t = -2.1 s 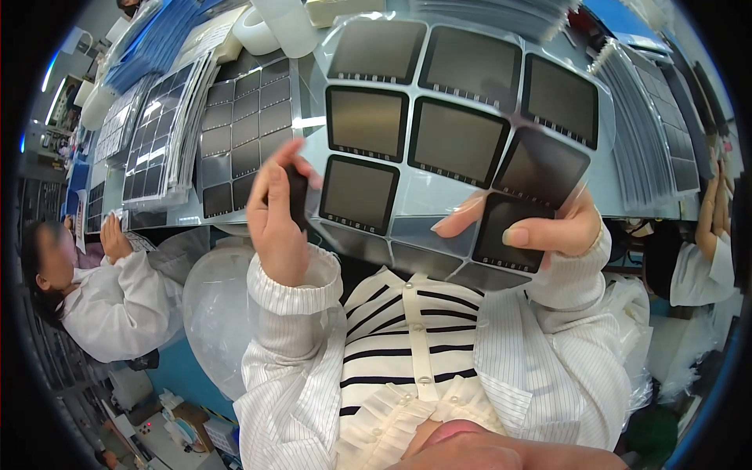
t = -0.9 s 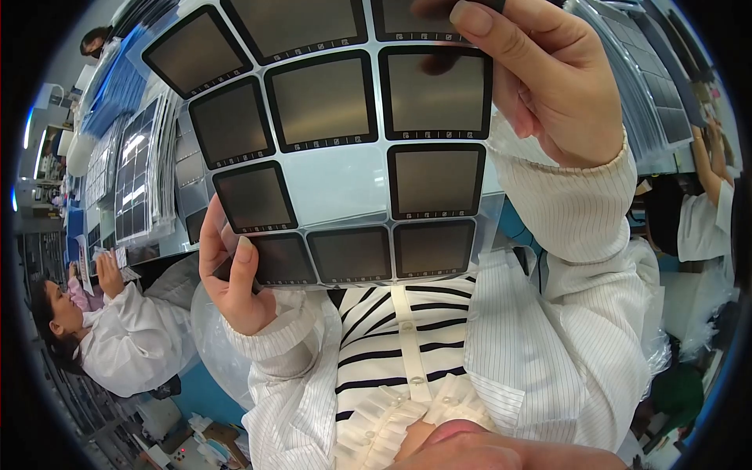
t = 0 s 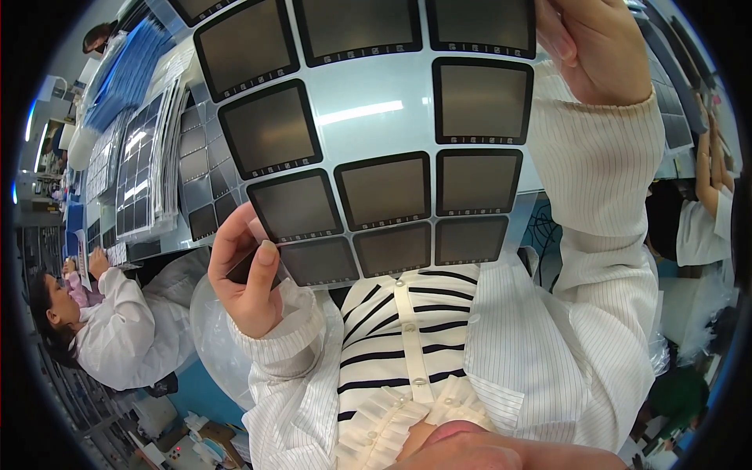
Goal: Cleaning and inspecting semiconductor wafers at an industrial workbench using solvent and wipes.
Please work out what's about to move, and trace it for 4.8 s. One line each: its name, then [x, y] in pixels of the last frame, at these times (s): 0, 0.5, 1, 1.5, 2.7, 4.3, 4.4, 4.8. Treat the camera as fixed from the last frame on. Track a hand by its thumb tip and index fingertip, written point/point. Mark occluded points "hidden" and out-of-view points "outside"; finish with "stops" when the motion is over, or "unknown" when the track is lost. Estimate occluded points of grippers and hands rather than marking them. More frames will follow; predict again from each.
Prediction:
clear film sheet of dark panels with several gaps: [370, 117] [434, 120] [474, 113] [447, 147] [407, 137] [493, 107] [489, 108] [457, 134]
small bunch of dark square panels: [244, 268] [272, 266] [291, 267] hidden [311, 234] [323, 185] [327, 192] [356, 232]
single dark square panel: [394, 248] [430, 248] [467, 245] [458, 279] hidden hidden hidden hidden
left hand: [269, 247]/[247, 201] [305, 245]/[290, 196] [324, 250]/[321, 199] [364, 269]/[364, 263] [257, 196]/[341, 146] [371, 183]/[348, 143] [377, 192]/[352, 147] [410, 260]/[397, 181]
right hand: outside outside [624, 8]/outside [586, 15]/[539, 2] [566, 66]/[541, 43] [648, 71]/[632, 47] [645, 71]/[628, 46] [611, 45]/[587, 21]

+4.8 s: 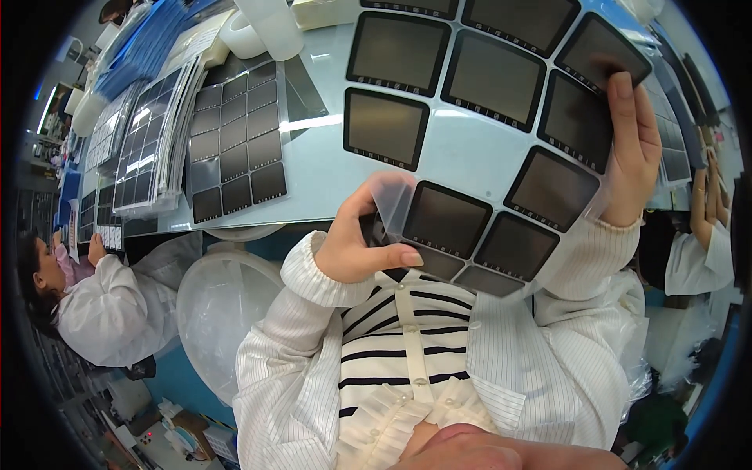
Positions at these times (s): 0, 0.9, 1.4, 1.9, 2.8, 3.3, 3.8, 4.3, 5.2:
clear film sheet of dark panels with several gaps: [482, 147] [503, 120] [563, 110] [527, 108] [423, 98] [390, 105] [400, 110] [405, 161] [396, 169]
small bunch of dark square panels: [372, 229] [251, 241] hidden hidden hidden hidden hidden hidden hidden
single dark square panel: hidden [422, 242] hidden hidden [405, 209] [376, 218] [386, 226] [392, 259] [388, 268]
left hand: [423, 260]/[415, 185] [224, 224]/[251, 173] [264, 217]/[263, 211] [329, 283]/[335, 248] [292, 223]/[290, 184] [267, 215]/[258, 188] [274, 229]/[264, 182] [312, 256]/[314, 195] [314, 268]/[306, 207]
right hand: [623, 85]/[605, 61] [634, 98]/[626, 76] [667, 128]/[664, 110] [653, 113]/[640, 84] outside outside outside [476, 61]/[466, 68] [469, 75]/[466, 92]

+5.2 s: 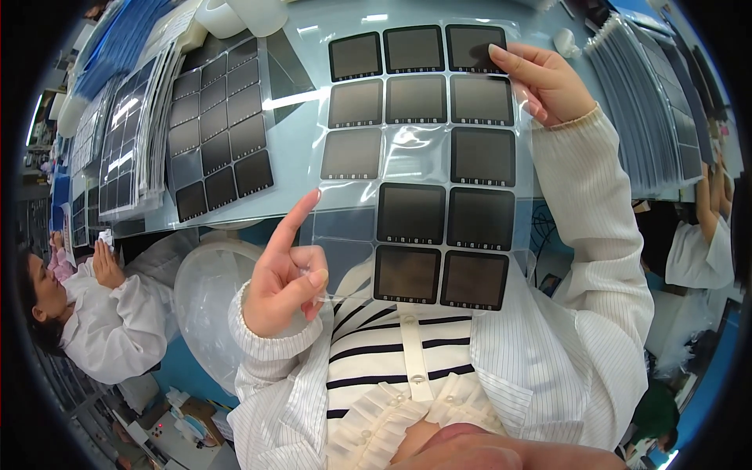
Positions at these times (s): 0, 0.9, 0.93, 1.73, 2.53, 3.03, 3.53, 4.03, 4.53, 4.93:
clear film sheet of dark panels with several gaps: [416, 155] [417, 145] [416, 143] [412, 111] [436, 109] [505, 116] [325, 110] [315, 94] [588, 77] [622, 90]
clear film sheet with fuller grid of dark panels: [217, 129] [217, 129] [217, 129] [217, 129] [246, 138] [250, 153] [254, 193] [267, 196] [404, 105] [473, 101]
single dark square panel: [407, 274] [416, 247] [417, 247] [415, 194] [431, 202] [516, 205] [426, 134] [403, 141] hidden hidden
left hand: [320, 274]/[307, 199] [338, 266]/[322, 193] [338, 265]/[323, 192] [189, 215]/[176, 215] [230, 230]/[207, 192] [237, 243]/[199, 195] [243, 248]/[204, 199] [243, 275]/[207, 214] [362, 192]/[342, 102] [425, 169]/[425, 83]
right hand: [503, 46]/[497, 66] [482, 54]/[472, 53] [481, 54]/[471, 52] [455, 35]/[462, 22] [509, 38]/[500, 19] [585, 55]/[565, 18] [264, 50]/[248, 47] [287, 16]/[285, 16] [658, 28]/outside [696, 68]/[673, 32]

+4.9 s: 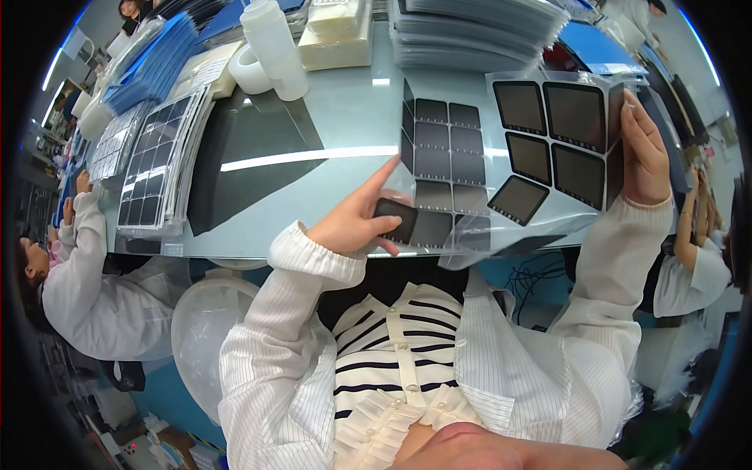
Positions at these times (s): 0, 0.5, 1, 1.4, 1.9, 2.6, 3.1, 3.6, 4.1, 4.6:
clear film sheet of dark panels with several gaps: [558, 153] [494, 175] [373, 201] [260, 254] [240, 220] [256, 276] [200, 121] [239, 179] [254, 167] [254, 167]
clear film sheet with fuller grid of dark panels: [437, 174] [435, 156] stops
single dark square panel: hidden hidden [324, 260] [251, 279] [312, 283] [476, 91] [406, 181] [392, 180] [395, 179] [401, 180]
left hand: [396, 228]/[401, 160] [408, 189]/[364, 145] [260, 289]/[348, 258] [198, 299]/[221, 255] [252, 265]/[305, 258] [186, 308]/[244, 300] [128, 157]/[157, 126] [212, 232]/[201, 225] [262, 232]/[241, 218] [380, 234]/[381, 191]
right hand: [630, 114]/[609, 87] [608, 122]/[587, 82] [437, 83]/[426, 83] [321, 192]/[322, 113] [321, 295]/[311, 238] [488, 91]/[473, 93] [412, 190]/[412, 175] [399, 198]/[400, 178] [399, 202]/[401, 180] [540, 126]/[551, 109]

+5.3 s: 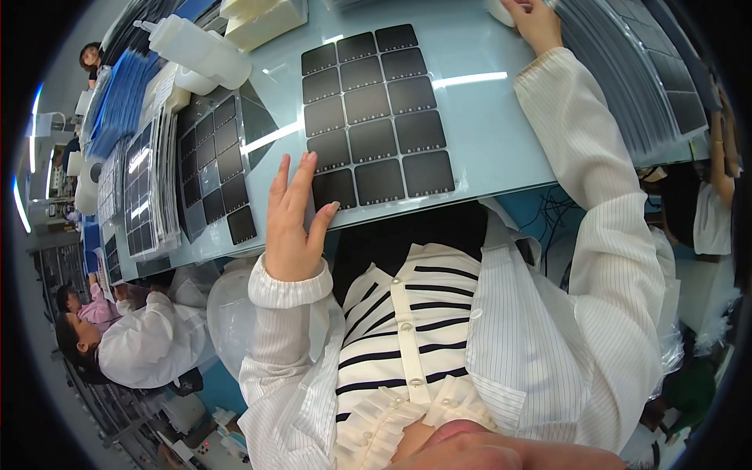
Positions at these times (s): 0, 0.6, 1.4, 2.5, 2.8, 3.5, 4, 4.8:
wadded white wipe: [501, 9] [418, 24] [399, 30] [387, 41] [387, 42] [455, 36] [412, 126] [375, 157]
translucent solvent squeeze bottle: [201, 53] [201, 53] [275, 37] [271, 77] [272, 78] [221, 42] stops
left hand: [332, 207]/[312, 160] [210, 82]/[169, 77] [285, 84]/[256, 34] [253, 113]/[263, 52] [256, 111]/[263, 52] [246, 43]/[217, 42] [287, 165]/[277, 127] [311, 208]/[315, 171]
right hand: outside [426, 20]/[421, 22] [416, 22]/[398, 32] [403, 32]/[385, 41] [405, 31]/[387, 40] [459, 41]/[456, 26] [422, 138]/[414, 127] [400, 151]/[376, 148]

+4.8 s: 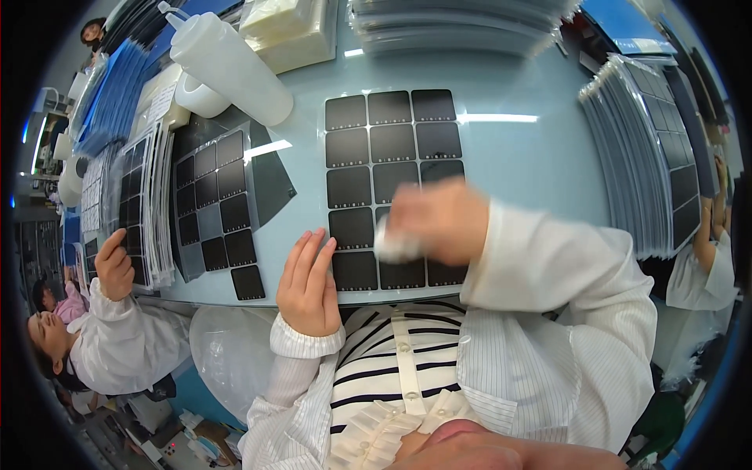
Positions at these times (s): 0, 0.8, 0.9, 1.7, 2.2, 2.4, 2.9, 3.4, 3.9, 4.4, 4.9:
wadded white wipe: [396, 241] [444, 88] [447, 85] [331, 202] [416, 114] [336, 263] [420, 152] [427, 191] [465, 237] [473, 250] [474, 235]
left hand: [323, 276]/[331, 242] [326, 281]/[334, 246] [327, 280]/[335, 245] [327, 278]/[329, 240] [301, 275]/[288, 238] [276, 269]/[268, 233] [283, 261]/[282, 226] [310, 261]/[310, 224] [299, 267]/[309, 226] [317, 271]/[324, 234] [321, 269]/[327, 239]
right hand: [417, 231]/[396, 229] [422, 139]/[422, 130] [431, 119]/[431, 110] [351, 181]/[332, 167] [400, 141]/[398, 127] [346, 225]/[340, 210] [410, 167]/[416, 146] [411, 199]/[423, 183] [442, 233]/[460, 224] [452, 246]/[465, 237] [462, 245]/[464, 230]

